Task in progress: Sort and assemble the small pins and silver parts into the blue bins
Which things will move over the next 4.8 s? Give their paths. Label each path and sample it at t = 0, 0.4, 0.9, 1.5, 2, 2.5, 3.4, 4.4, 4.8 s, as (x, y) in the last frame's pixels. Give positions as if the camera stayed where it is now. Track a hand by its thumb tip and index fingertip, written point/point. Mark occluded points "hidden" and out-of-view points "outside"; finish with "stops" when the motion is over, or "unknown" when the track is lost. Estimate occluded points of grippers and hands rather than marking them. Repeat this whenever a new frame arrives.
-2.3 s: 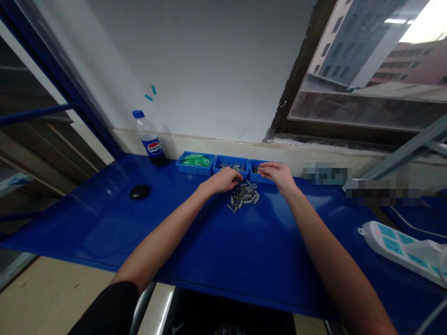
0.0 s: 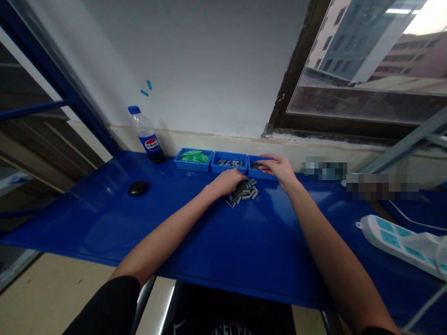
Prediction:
small metal pin: hidden (244, 177) (245, 175) (259, 163) hidden hidden hidden hidden hidden
small silver sleeve: hidden hidden hidden hidden (237, 178) (246, 175) (246, 172) hidden hidden
left hand: (237, 182)/(248, 183) (239, 178)/(245, 177) (242, 176)/(244, 167) (236, 178)/(237, 177) (232, 180)/(239, 180) (244, 176)/(245, 174) (238, 176)/(240, 173) (237, 181)/(241, 180) (239, 179)/(245, 179)
right hand: (259, 162)/(259, 157) (257, 164)/(256, 160) (249, 174)/(246, 171) (259, 160)/(259, 161) (260, 161)/(258, 160) (252, 166)/(251, 167) (247, 171)/(247, 168) (251, 164)/(249, 162) (250, 165)/(249, 163)

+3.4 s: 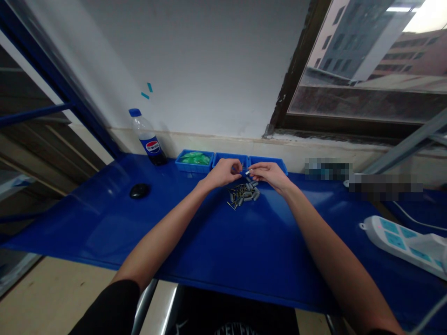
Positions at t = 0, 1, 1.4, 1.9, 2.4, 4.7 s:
small metal pin: hidden hidden (245, 174) (248, 174) (260, 164) hidden
left hand: (240, 178)/(241, 174) (239, 182)/(242, 182) (240, 180)/(246, 180) (249, 175)/(249, 169) (234, 186)/(239, 184) (237, 186)/(246, 185)
right hand: (249, 172)/(249, 170) (252, 165)/(251, 163) (252, 167)/(250, 164) (250, 173)/(249, 172) (262, 164)/(260, 161) (262, 159)/(261, 159)

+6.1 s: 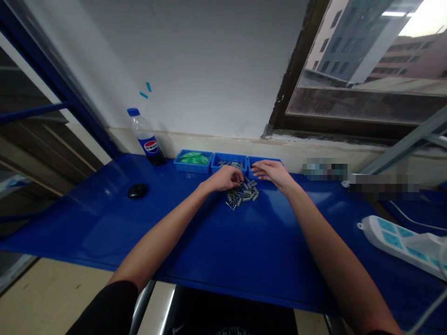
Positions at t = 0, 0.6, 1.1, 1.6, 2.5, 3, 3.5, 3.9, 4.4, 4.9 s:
small metal pin: (241, 183) (246, 178) (263, 163) hidden hidden hidden hidden hidden hidden hidden
small metal pin: hidden hidden hidden (241, 180) (251, 172) (264, 164) hidden hidden hidden hidden
small metal pin: hidden hidden hidden hidden hidden hidden (237, 182) (245, 177) (246, 177) (262, 164)
left hand: (238, 185)/(243, 183) (245, 181)/(243, 174) (232, 190)/(238, 188) (236, 183)/(243, 182) (246, 175)/(245, 175) (223, 189)/(231, 190) (235, 184)/(240, 182) (243, 178)/(244, 171) (245, 178)/(244, 171) (224, 197)/(231, 192)
right hand: (255, 164)/(253, 166) (247, 177)/(246, 175) (262, 163)/(262, 161) (261, 163)/(260, 162) (253, 164)/(256, 167) (262, 158)/(262, 160) (256, 164)/(256, 167) (250, 176)/(248, 173) (249, 174)/(248, 172) (261, 159)/(262, 160)

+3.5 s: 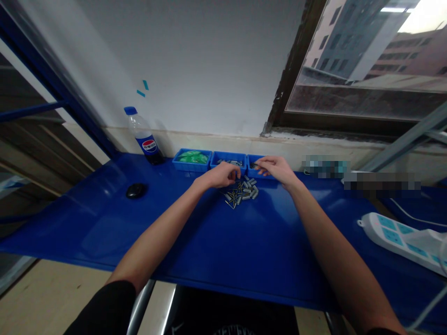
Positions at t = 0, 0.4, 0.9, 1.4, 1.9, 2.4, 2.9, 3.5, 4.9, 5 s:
small metal pin: (236, 181) (244, 175) (245, 176) (261, 163) hidden hidden hidden hidden hidden hidden
small metal pin: hidden hidden hidden hidden hidden (232, 187) (243, 177) (256, 164) hidden hidden
left hand: (233, 183)/(239, 180) (242, 176)/(243, 169) (244, 177)/(243, 170) (223, 196)/(230, 191) (228, 190)/(234, 188) (224, 189)/(233, 188) (236, 178)/(243, 172) (231, 191)/(239, 191) (243, 177)/(238, 173) (240, 178)/(235, 174)
right hand: (254, 163)/(255, 165) (249, 174)/(247, 172) (248, 173)/(247, 171) (260, 157)/(260, 158) (254, 160)/(256, 162) (251, 164)/(251, 166) (246, 176)/(245, 175) (256, 164)/(257, 161) (243, 174)/(243, 172) (242, 172)/(243, 168)

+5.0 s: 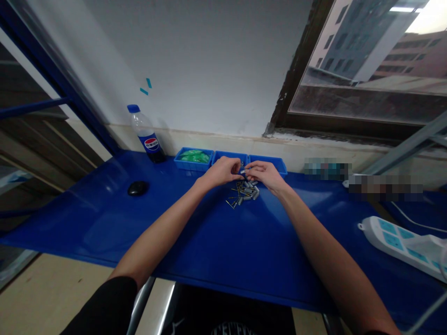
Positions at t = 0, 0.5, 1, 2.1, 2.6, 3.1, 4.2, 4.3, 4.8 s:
small silver sleeve: hidden hidden (246, 197) (238, 162) hidden hidden hidden hidden hidden
small silver sleeve: hidden hidden hidden hidden (252, 195) (250, 174) hidden hidden hidden
left hand: (242, 178)/(237, 174) (239, 202)/(245, 200) (242, 201)/(247, 202) (238, 163)/(241, 161) (243, 169)/(246, 170) (249, 176)/(254, 172) (235, 162)/(236, 158) (234, 160)/(235, 156) (244, 168)/(246, 169)
right hand: (244, 172)/(245, 168) (253, 164)/(252, 162) (260, 176)/(258, 174) (252, 198)/(250, 194) (254, 197)/(251, 196) (260, 183)/(261, 175) (253, 200)/(251, 196) (253, 202)/(250, 198) (257, 200)/(257, 199)

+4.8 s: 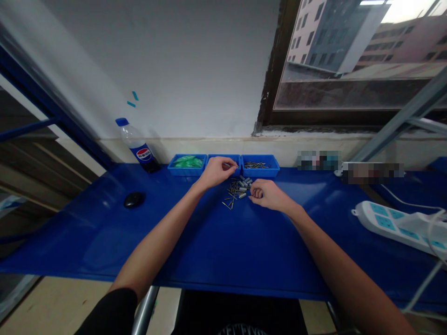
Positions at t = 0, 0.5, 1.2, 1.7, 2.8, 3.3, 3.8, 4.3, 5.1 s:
small silver sleeve: hidden (253, 194) (249, 180) (249, 175) hidden hidden hidden hidden hidden
small silver sleeve: hidden hidden hidden hidden (243, 194) (248, 182) (250, 177) (231, 166) hidden
left hand: (236, 168)/(238, 169) (238, 171)/(241, 171) (248, 180)/(249, 179) (250, 175)/(249, 174) (238, 167)/(238, 169) (241, 171)/(242, 172) (249, 179)/(251, 177) (231, 166)/(235, 165) (240, 175)/(243, 176)
right hand: (253, 198)/(252, 198) (254, 196)/(254, 195) (252, 181)/(257, 177) (249, 179)/(254, 179) (244, 196)/(244, 196) (247, 183)/(249, 181) (248, 182)/(251, 178) (248, 181)/(252, 176) (251, 188)/(247, 185)

